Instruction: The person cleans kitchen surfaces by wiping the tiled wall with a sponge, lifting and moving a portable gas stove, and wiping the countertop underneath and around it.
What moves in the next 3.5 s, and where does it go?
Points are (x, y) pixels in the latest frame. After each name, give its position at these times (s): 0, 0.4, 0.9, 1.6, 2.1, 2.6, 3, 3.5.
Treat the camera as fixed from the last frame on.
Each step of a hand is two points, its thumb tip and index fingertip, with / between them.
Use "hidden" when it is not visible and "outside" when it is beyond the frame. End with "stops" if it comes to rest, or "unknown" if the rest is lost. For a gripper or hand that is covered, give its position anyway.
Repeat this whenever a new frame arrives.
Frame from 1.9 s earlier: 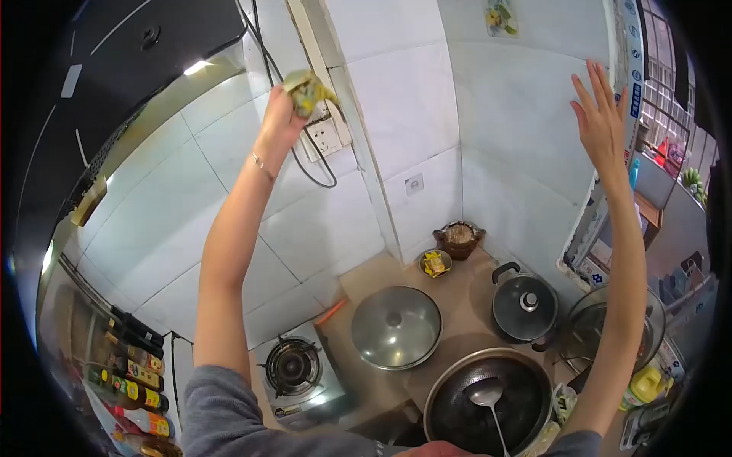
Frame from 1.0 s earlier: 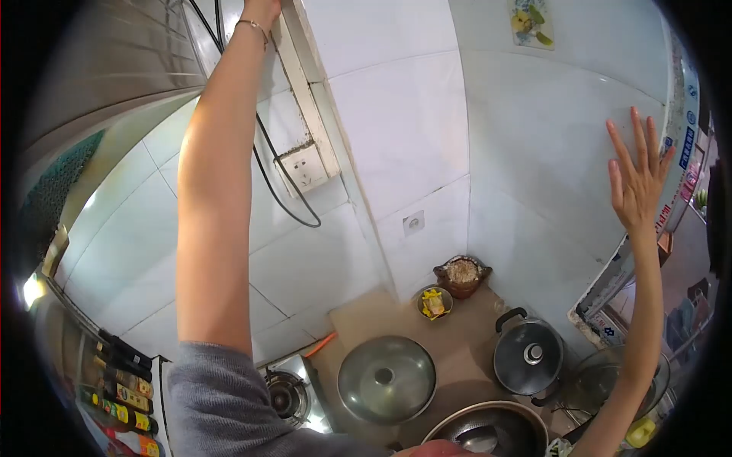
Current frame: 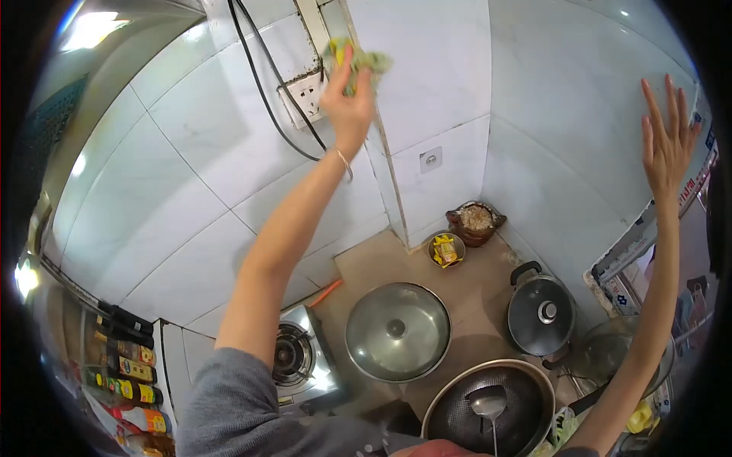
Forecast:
yellow-green sponge cloth: (356, 63) (381, 169) (393, 153) (407, 134) (424, 114) (441, 94) outside hidden
left hand: (365, 73)/(349, 51) (372, 177)/(382, 148) outside (414, 155)/(439, 141) outside (425, 107)/(448, 99) outside (482, 24)/(495, 18)

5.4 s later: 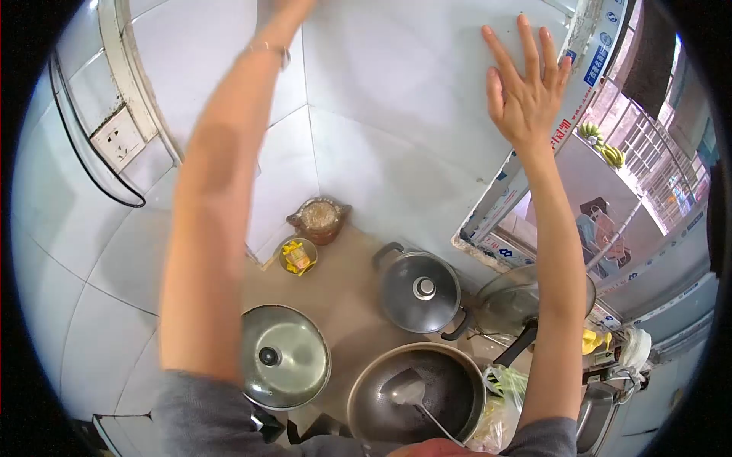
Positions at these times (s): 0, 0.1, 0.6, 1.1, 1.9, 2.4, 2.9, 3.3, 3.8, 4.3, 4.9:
yellow-green sponge cloth: hidden hidden (316, 129) outside (372, 26) (472, 105) (293, 267) (233, 364) outside hidden hidden
left hand: outside outside (318, 152)/(316, 142) outside (372, 36)/(369, 14) (446, 112)/(470, 106) (275, 277)/(273, 250) (223, 378)/(213, 352) outside/(189, 449) unknown
right hand: (496, 68)/(481, 32) (496, 68)/(480, 31) (498, 67)/(481, 30) (500, 70)/(484, 32) (507, 73)/(515, 36) (555, 105)/(572, 79) (631, 402)/(639, 399) unknown

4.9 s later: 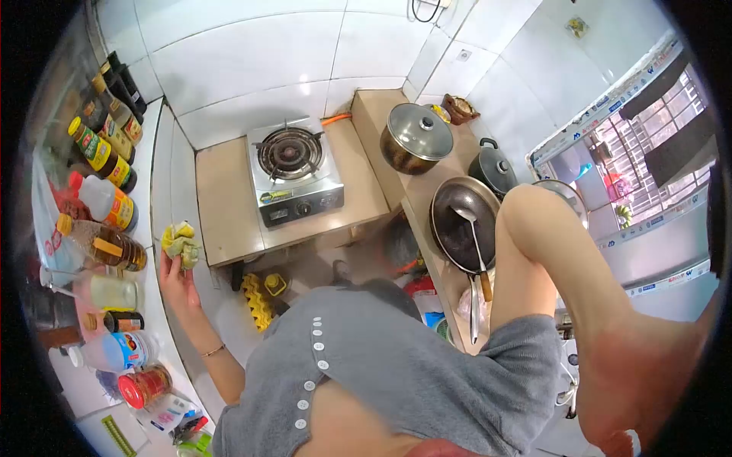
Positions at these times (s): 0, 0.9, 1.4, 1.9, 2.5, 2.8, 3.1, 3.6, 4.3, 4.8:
yellow-green sponge cloth: (181, 244) (216, 205) (211, 215) (198, 228) (208, 221) (206, 222) (207, 222) (218, 219) (232, 222) (246, 215)
left hand: (176, 252)/(167, 238) (210, 214)/(206, 198) (206, 222)/(202, 208) (194, 234)/(187, 219) (202, 230)/(196, 216) (201, 230)/(195, 215) (203, 232)/(196, 216) (211, 226)/(206, 210) (225, 229)/(221, 214) (240, 222)/(237, 206)

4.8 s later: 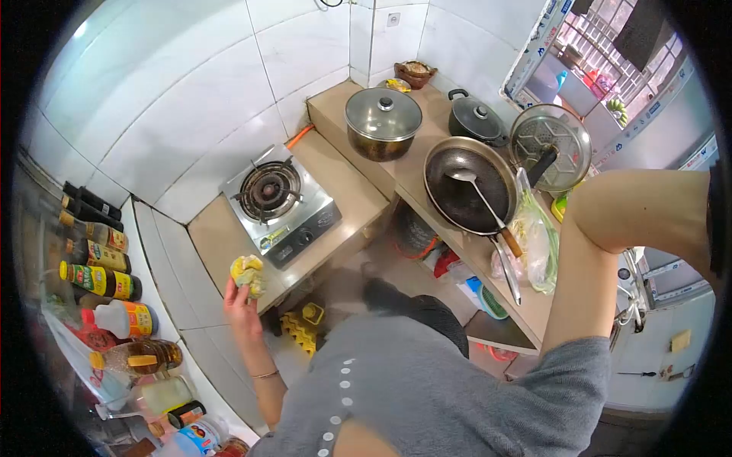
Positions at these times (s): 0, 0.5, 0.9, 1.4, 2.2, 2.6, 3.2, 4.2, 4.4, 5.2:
yellow-green sponge cloth: (248, 275) (318, 168) (362, 101) (381, 78) outside outside outside outside outside outside
left hand: (245, 285)/(236, 270) (298, 175)/(300, 158) (337, 91)/(347, 92) (352, 68)/(369, 77) (304, 110)/(301, 110) (262, 139)/(263, 142) (274, 139)/(275, 142) (264, 164)/(266, 168) (261, 157)/(262, 162) (261, 156)/(264, 161)

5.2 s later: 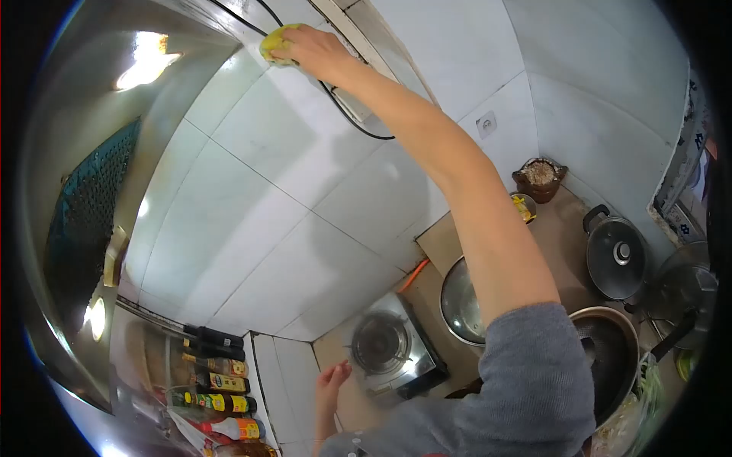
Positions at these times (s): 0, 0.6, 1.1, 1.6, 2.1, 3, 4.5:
yellow-green sponge cloth: (280, 45) (318, 122) (364, 162) (341, 90) (387, 165) (377, 128) (340, 152)
left hand: (338, 367)/(346, 363) (357, 372)/(363, 366) (355, 384)/(361, 380) (342, 387)/(348, 382) (349, 377)/(356, 374) (334, 387)/(340, 384) (347, 368)/(354, 364)
right hand: (286, 56)/(273, 53) (326, 144)/(314, 132) (369, 174)/(362, 172) (356, 98)/(341, 96) (395, 163)/(390, 158) (379, 141)/(372, 124) (341, 177)/(328, 159)

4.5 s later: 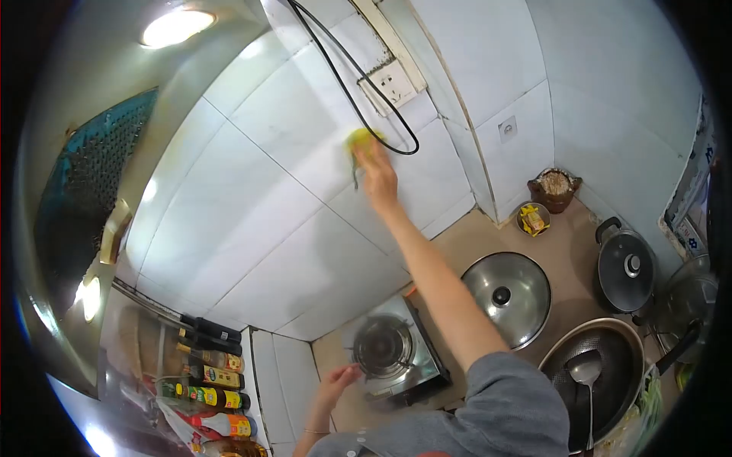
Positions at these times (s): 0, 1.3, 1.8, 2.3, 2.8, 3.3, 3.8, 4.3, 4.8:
yellow-green sponge cloth: (361, 145) (287, 17) (279, 44) (296, 39) (286, 86) (246, 232) (378, 217) (396, 178) (369, 165)
left hand: (351, 370)/(357, 367) (340, 374)/(345, 370) (333, 388)/(339, 385) (344, 384)/(350, 379) (342, 398)/(349, 393) (346, 405)/(353, 400) (342, 439)/(349, 437) (355, 429)/(362, 430) (353, 408)/(359, 409)
right hand: (360, 172)/(349, 151) (300, 38)/(273, 21) (264, 67)/(268, 39) (289, 62)/(282, 33) (285, 103)/(263, 81) (259, 240)/(241, 239) (389, 223)/(379, 202) (391, 185)/(401, 170) (374, 160)/(370, 143)

